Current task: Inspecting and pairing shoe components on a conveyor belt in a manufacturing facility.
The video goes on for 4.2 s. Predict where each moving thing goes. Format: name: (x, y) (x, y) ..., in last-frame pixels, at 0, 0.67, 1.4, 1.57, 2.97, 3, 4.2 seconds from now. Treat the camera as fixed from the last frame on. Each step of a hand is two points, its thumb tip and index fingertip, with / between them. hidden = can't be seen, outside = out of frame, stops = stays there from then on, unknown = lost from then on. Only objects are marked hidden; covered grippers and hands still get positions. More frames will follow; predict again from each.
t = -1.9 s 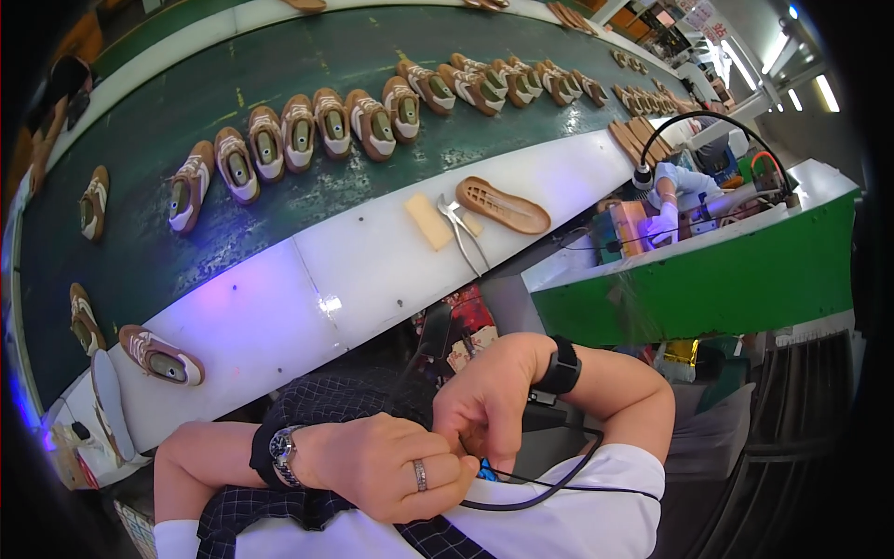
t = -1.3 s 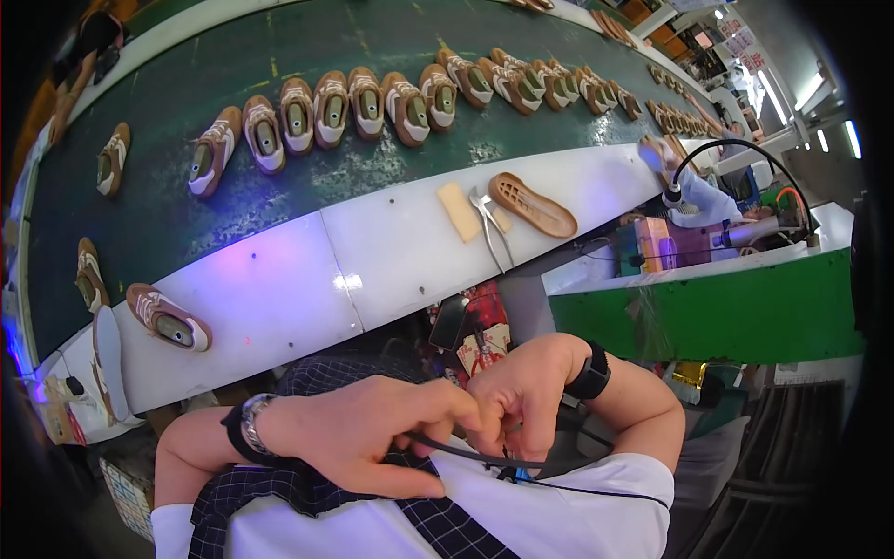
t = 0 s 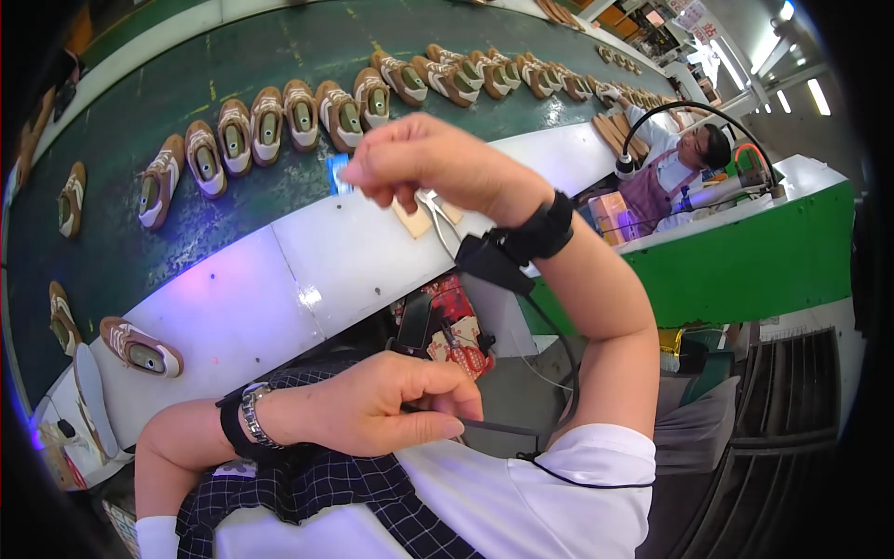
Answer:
small blue binder clip: (338, 173) (374, 253) (440, 380) (459, 413) (511, 418) (510, 417) (522, 422)
left hand: (455, 436)/(471, 422) (519, 472)/(535, 474) (426, 463)/(468, 441) (434, 456)/(469, 401) (491, 462)/(493, 438) (490, 462)/(492, 438) (492, 434)/(503, 425)
right hand: (351, 178)/(368, 196) outside (437, 365)/(493, 329) (467, 414)/(516, 366) (521, 433)/(570, 375) (522, 431)/(570, 373) (532, 431)/(571, 382)

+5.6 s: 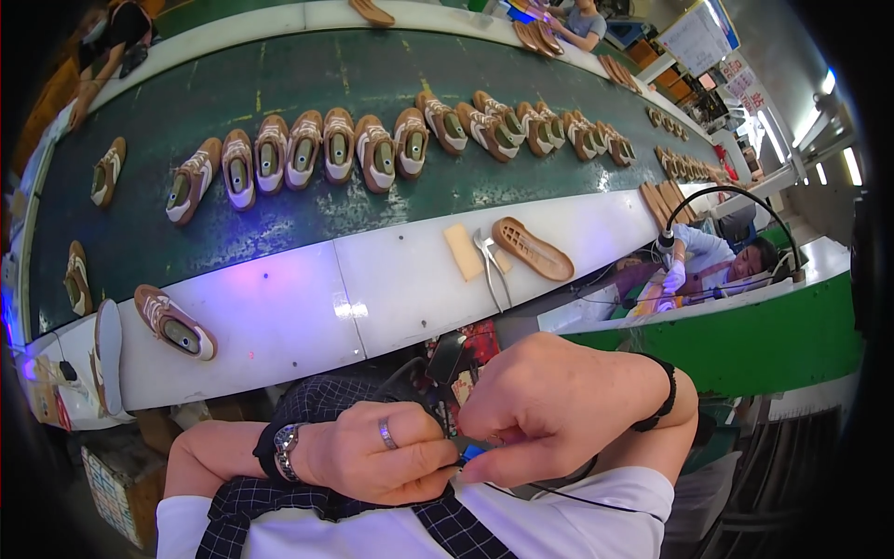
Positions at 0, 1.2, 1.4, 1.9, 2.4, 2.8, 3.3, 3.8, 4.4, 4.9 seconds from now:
small blue binder clip: (472, 453) (380, 228) (389, 244) (449, 281) hidden hidden hidden hidden (465, 271) (465, 271)
brown and white sneaker: (193, 180) (193, 180) (193, 180) (193, 180) (188, 170) (207, 183) (224, 215) (248, 303) (255, 303) (274, 283)
brown and white sneaker: (239, 169) (239, 169) (239, 169) (239, 169) (239, 169) (235, 170) (237, 162) (237, 168) (309, 290) (326, 269)
left hand: (449, 462)/(457, 450) (413, 419)/(415, 413) (379, 382)/(386, 361) (221, 306)/(221, 299) (180, 189)/(171, 186) (189, 207)/(174, 195) (218, 215)/(211, 227) (252, 326)/(235, 325) (286, 329)/(246, 325) (267, 317)/(249, 291)
right hand: (485, 467)/(518, 439) (391, 217)/(423, 243) (391, 233)/(412, 245) (445, 282)/(464, 284) (354, 204)/(368, 200) (222, 191)/(246, 161) (236, 191)/(254, 169) (253, 165)/(245, 172) (319, 324)/(329, 264) (345, 290)/(332, 266)

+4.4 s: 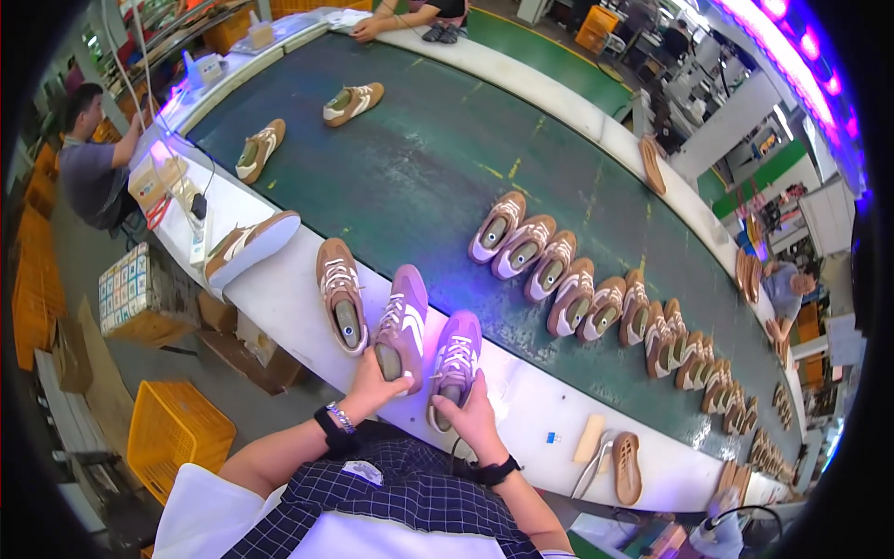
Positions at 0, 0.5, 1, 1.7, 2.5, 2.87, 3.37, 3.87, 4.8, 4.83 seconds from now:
brown and white sneaker: (401, 330) (427, 333) (423, 385) (442, 397) (426, 365) (429, 370) (440, 375) (441, 379) (475, 454) (475, 454)
brown and white sneaker: (454, 368) (478, 364) (491, 398) (500, 406) (545, 397) (544, 400) (546, 404) (547, 403) (540, 411) (539, 414)
brown and white sneaker: (341, 295) (341, 295) (341, 295) (341, 295) (341, 295) (341, 295) (341, 295) (341, 295) (393, 349) (402, 359)
left hand: (413, 377)/(383, 341) (408, 356)/(408, 322) (367, 418)/(398, 363) (416, 375)/(450, 370) (406, 343)/(417, 324) (413, 345)/(421, 327) (421, 350)/(429, 332) (419, 355)/(427, 334) (360, 400)/(380, 351) (364, 413)/(384, 357)
right hand: (440, 397)/(485, 365) (480, 393)/(483, 364) (495, 446)/(492, 390) (527, 426)/(506, 384) (559, 406)/(556, 380) (558, 408)/(553, 383) (561, 412)/(553, 389) (562, 412)/(556, 388) (578, 426)/(519, 391) (579, 427)/(515, 392)

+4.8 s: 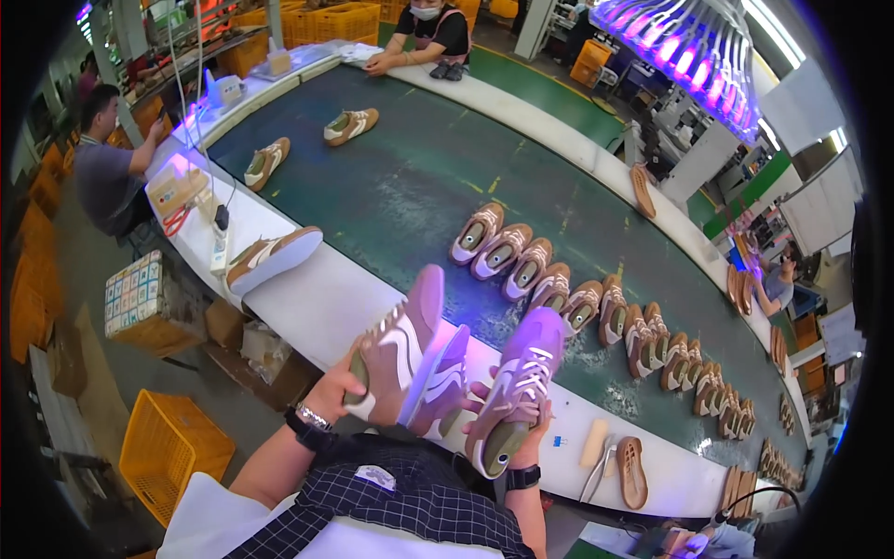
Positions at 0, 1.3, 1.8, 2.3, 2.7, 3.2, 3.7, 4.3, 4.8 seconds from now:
brown and white sneaker: (441, 384) (441, 384) (441, 384) (441, 384) (441, 384) (441, 384) (441, 384) (451, 340) (469, 363)
brown and white sneaker: (517, 390) (524, 406) (525, 405) (531, 402) (495, 400) (464, 355) (524, 163) (559, 155) (559, 155)
brown and white sneaker: (395, 347) (417, 366) (418, 364) (410, 355) (418, 374) (398, 336) (388, 209) stops
brown and white sneaker: (476, 232) (476, 232) (476, 232) (476, 232) (476, 232) (476, 232) (476, 232) (464, 228) (607, 372)
left hand: (360, 386)/(380, 342) (416, 370)/(422, 352) (419, 368)/(426, 351) (414, 366)/(420, 344) (398, 376)/(419, 360) (380, 330)/(407, 330) (381, 263)/(377, 257) (456, 394)/(443, 375) (473, 411)/(450, 378)
right hand: (554, 400)/(495, 373) (538, 421)/(533, 398) (535, 419)/(532, 397) (531, 416)/(530, 392) (508, 417)/(494, 392) (480, 350)/(452, 348) (533, 184)/(515, 191) (475, 224)/(478, 226) (630, 413)/(594, 364)

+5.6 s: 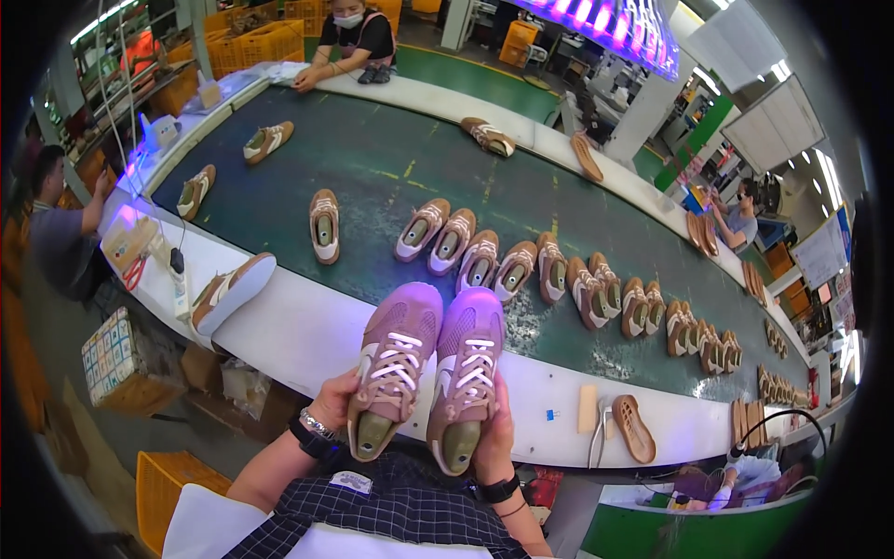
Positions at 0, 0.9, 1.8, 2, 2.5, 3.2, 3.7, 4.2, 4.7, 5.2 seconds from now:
brown and white sneaker: (395, 369) (366, 344) (367, 344) (366, 344) (371, 347) (304, 212) stops
brown and white sneaker: (467, 377) (492, 358) (491, 367) (490, 370) (472, 378) (490, 176) stops
brown and white sneaker: (422, 228) (422, 228) (422, 228) (422, 228) (422, 228) (422, 228) (400, 206) (371, 246) (376, 302) (416, 357)
brown and white sneaker: (451, 240) (451, 240) (451, 240) (451, 240) (451, 240) (451, 240) (432, 223) (442, 260) (435, 347) (478, 380)
left hand: (362, 374)/(400, 367) (354, 343)/(362, 330) (357, 342)/(366, 330) (357, 342)/(364, 330) (354, 345)/(373, 338) (326, 236)/(315, 234) (406, 241)/(391, 220) (371, 305)/(370, 281) (364, 366)/(362, 333) (388, 425)/(408, 370)
right hand: (484, 416)/(484, 369) (511, 361)/(501, 345) unknown

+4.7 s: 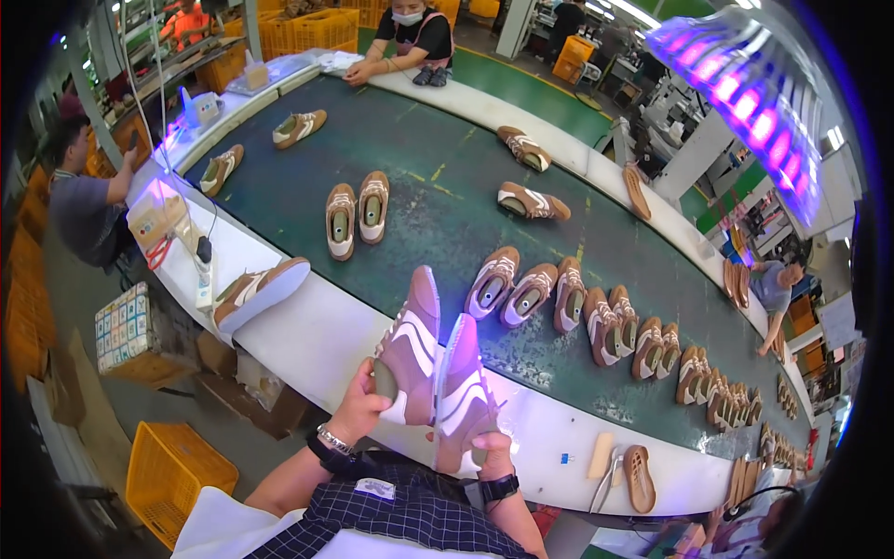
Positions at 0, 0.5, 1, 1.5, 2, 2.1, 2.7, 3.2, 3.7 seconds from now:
brown and white sneaker: (409, 347) (438, 396) (446, 403) (414, 362) (412, 370) (415, 370) (422, 375) (430, 378) (420, 242)
brown and white sneaker: (462, 395) (497, 428) (508, 435) (550, 408) (544, 409) (543, 410) (548, 415) (524, 415) (564, 263)
left hand: (387, 399)/(388, 364) (404, 464)/(431, 410) (422, 438)/(437, 375) (408, 373)/(422, 344) (418, 376)/(419, 352) (422, 377)/(422, 352) (431, 381)/(432, 356) (420, 378)/(438, 368) (395, 241)/(399, 244)
right hand: (480, 442)/(469, 388) (509, 488)/(508, 414) (547, 463)/(517, 407) (566, 421)/(556, 387) (556, 414)/(553, 393) (556, 415)/(553, 394) (558, 420)/(555, 400) (536, 421)/(518, 406) (581, 282)/(558, 280)

